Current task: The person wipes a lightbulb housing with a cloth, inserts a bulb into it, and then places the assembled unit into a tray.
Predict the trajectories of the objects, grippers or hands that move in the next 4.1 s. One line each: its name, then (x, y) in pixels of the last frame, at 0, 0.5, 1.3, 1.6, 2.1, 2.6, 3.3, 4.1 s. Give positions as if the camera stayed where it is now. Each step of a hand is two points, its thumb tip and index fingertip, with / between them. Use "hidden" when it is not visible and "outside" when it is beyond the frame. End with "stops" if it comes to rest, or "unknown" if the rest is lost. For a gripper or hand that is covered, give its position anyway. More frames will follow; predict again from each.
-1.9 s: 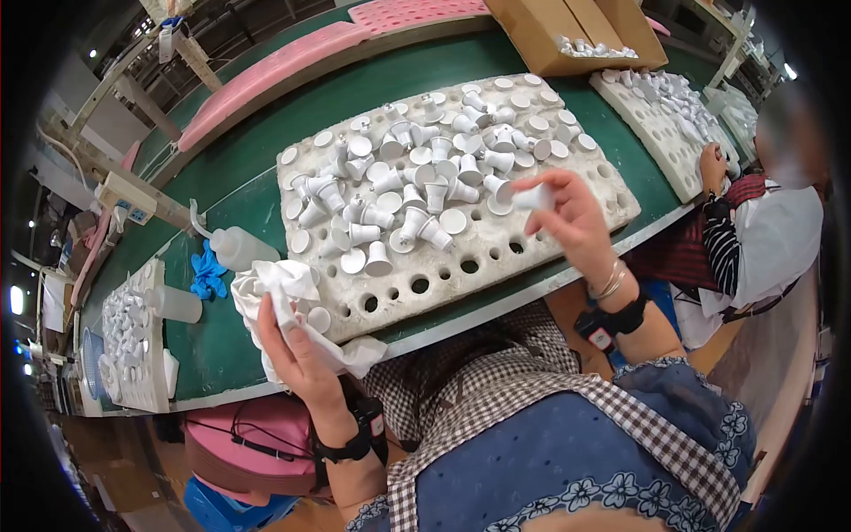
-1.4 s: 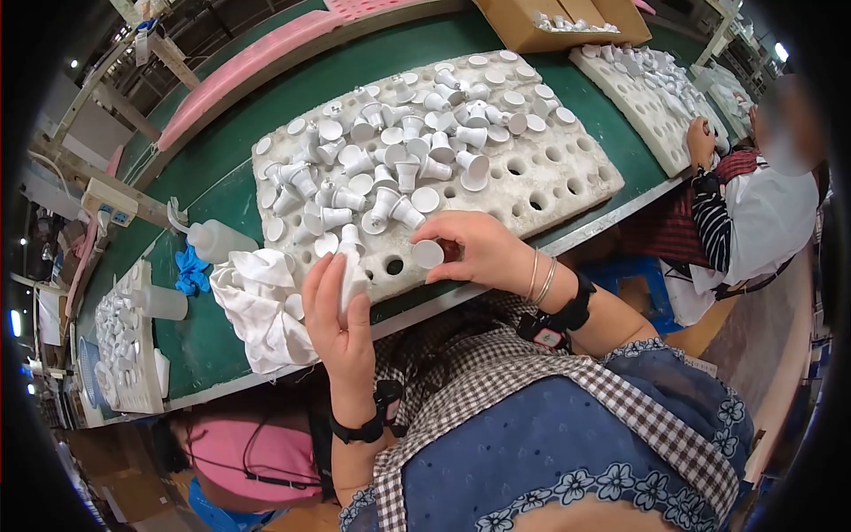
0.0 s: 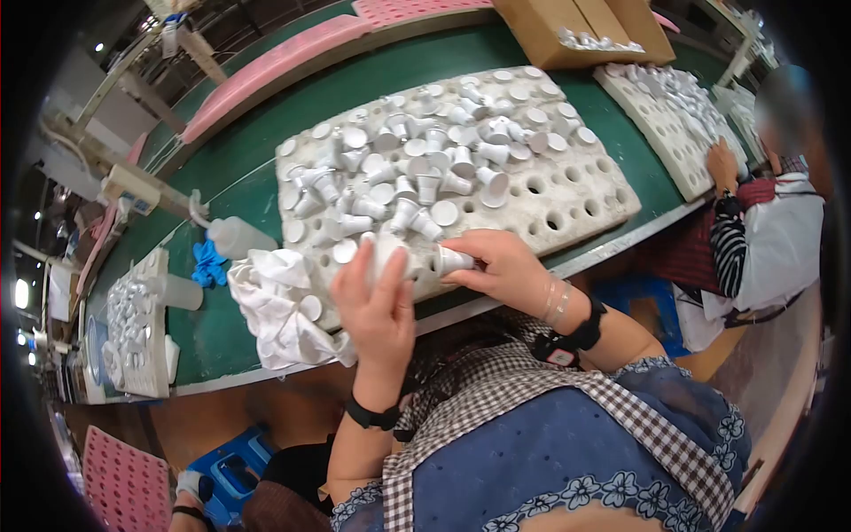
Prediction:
white cloth: (277, 309) (277, 309) (277, 309) (277, 309) (277, 309) (277, 309) (286, 293) (312, 305)
white sponge pad: (384, 258) (392, 258) (441, 269) (419, 255) (409, 270) (404, 247) (284, 308) (261, 316)
white lightbulb housing: (455, 261) (468, 238) (470, 279) (465, 276) (451, 263) (459, 264) (438, 269) (336, 316)
left hand: (405, 281)/(404, 253) (413, 283)/(402, 255) (440, 287)/(444, 261) (418, 273)/(409, 244) (435, 269)/(417, 244) (429, 273)/(429, 243) (289, 307)/(268, 290) (272, 299)/(247, 291)
right hand: (450, 280)/(442, 250) (467, 246)/(452, 222) (473, 258)/(456, 280) (481, 245)/(443, 255) (461, 270)/(446, 241) (476, 245)/(444, 251) (456, 249)/(422, 255) (351, 300)/(342, 306)

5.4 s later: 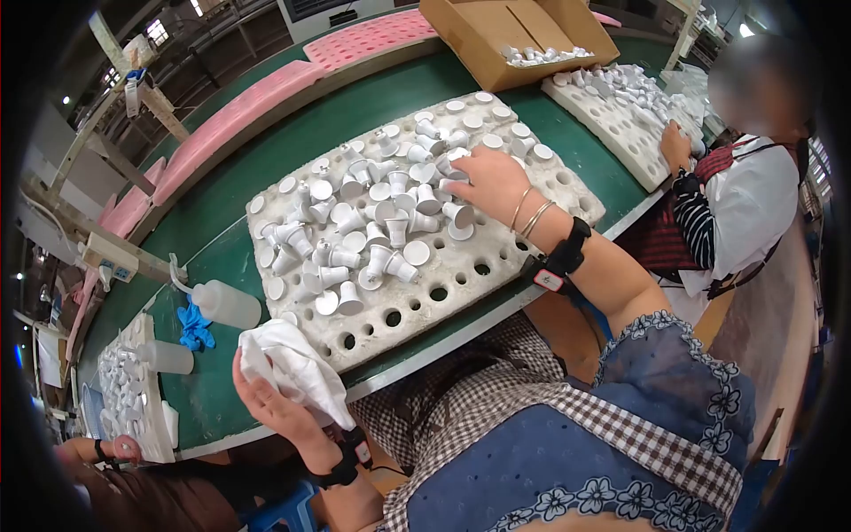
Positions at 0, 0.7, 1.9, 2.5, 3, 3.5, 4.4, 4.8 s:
white sponge pad: hidden (289, 360) (337, 322) (351, 321) (354, 323) (383, 327) (383, 309) (384, 326)
white lightbulb housing: (453, 162) (408, 315) (368, 313) (383, 320) (419, 286) (423, 292) (430, 303) (425, 313)
left hand: (246, 380)/(240, 352) (298, 363)/(261, 343) (355, 338)/(347, 316) (368, 340)/(356, 315) (377, 343)/(358, 318) (403, 336)/(366, 306) (394, 331)/(378, 299) (405, 330)/(383, 300)
right hand: (451, 186)/(457, 173) (414, 322)/(399, 291) (379, 325)/(361, 306) (384, 326)/(365, 304) (418, 301)/(403, 286) (416, 343)/(406, 310) (430, 281)/(404, 295) (420, 289)/(393, 307)

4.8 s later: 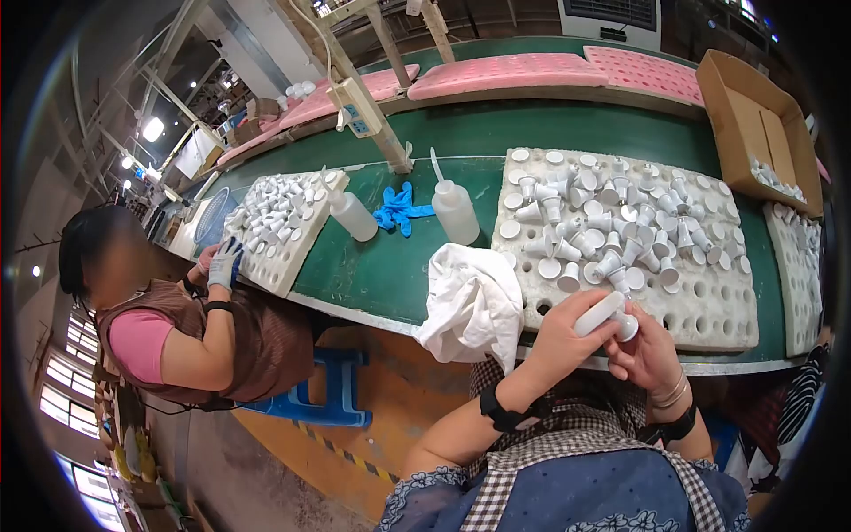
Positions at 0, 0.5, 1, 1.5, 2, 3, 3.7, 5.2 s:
white sponge pad: (600, 314) (590, 306) (584, 279) (598, 303) (610, 299) (605, 320) (616, 300) (401, 269)
white lightbulb housing: (625, 326) (622, 318) (619, 314) (622, 316) (624, 315) (627, 329) (628, 327) (774, 168)
left hand: (613, 327)/(611, 294) (600, 314)/(589, 289) (594, 308)/(604, 285) (607, 313)/(607, 285) (612, 316)/(611, 286) (614, 327)/(619, 303) (615, 322)/(627, 300) (414, 264)/(396, 254)
right hand: (635, 305)/(606, 305) (615, 332)/(625, 289) (638, 308)/(614, 302) (640, 307)/(622, 305) (617, 336)/(632, 305) (640, 307)/(614, 327) (641, 311)/(623, 325) (773, 166)/(768, 180)

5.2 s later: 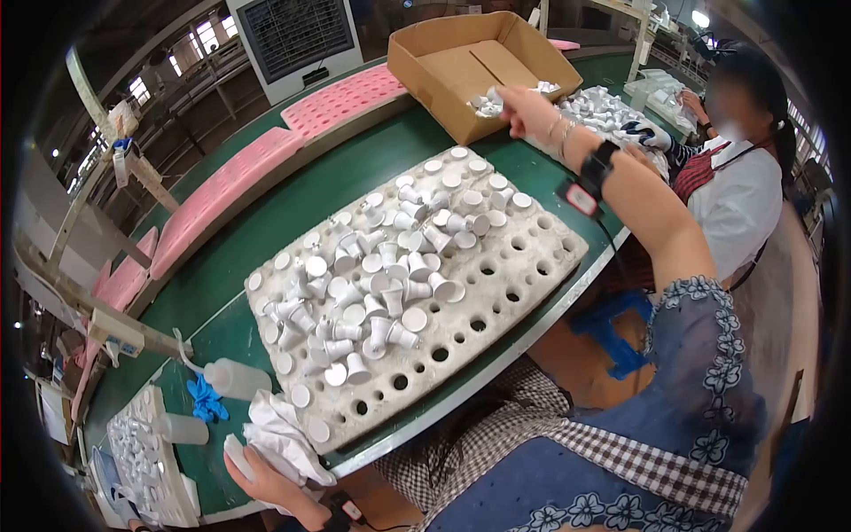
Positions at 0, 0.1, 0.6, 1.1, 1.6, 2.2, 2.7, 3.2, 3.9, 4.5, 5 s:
white cloth: (286, 436) (286, 436) (285, 437) (282, 454) stops
white sponge pad: (239, 458) (239, 461) (267, 461) (360, 429) (370, 405) (375, 401) (412, 382) (400, 375) (400, 386) (389, 387) (405, 382)
white lightbulb housing: (495, 97) (496, 76) hidden hidden hidden hidden hidden hidden hidden hidden hidden
white lightbulb housing: hidden hidden (461, 223) (480, 227) (489, 233) (434, 361) hidden hidden (423, 353) (424, 353) (441, 367)
left hand: (242, 449)/(227, 447) (242, 453)/(225, 454) (274, 463)/(248, 450) (380, 429)/(347, 406) (388, 406)/(360, 384) (382, 405)/(356, 381) (435, 398)/(424, 377) (420, 395)/(405, 372) stops
right hand: (492, 96)/(495, 112) (495, 72)/(494, 82) (474, 222)/(474, 213) (478, 245)/(473, 219) (486, 239)/(480, 226) (433, 382)/(414, 354) (422, 382)/(414, 365) (433, 379)/(418, 361) (433, 369)/(417, 352) (432, 370)/(418, 354) (429, 381)/(415, 362)

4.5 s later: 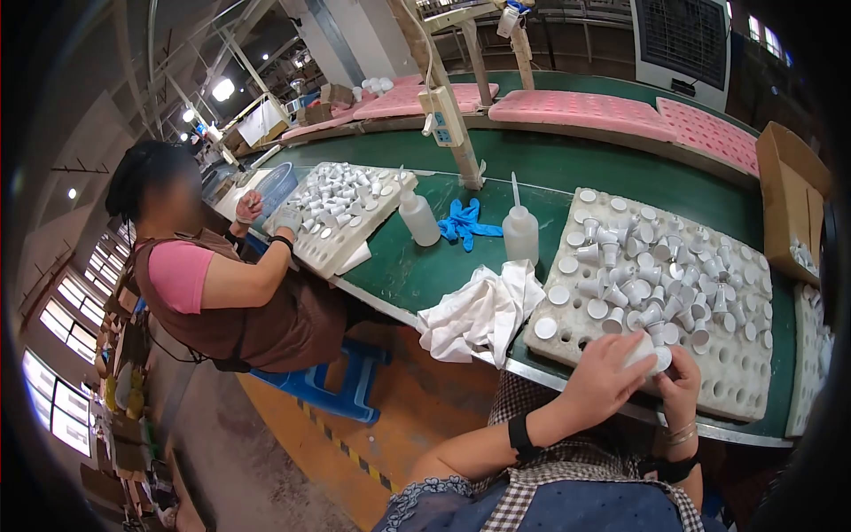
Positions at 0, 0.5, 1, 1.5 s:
white lightbulb housing: (661, 359) (661, 378) stops

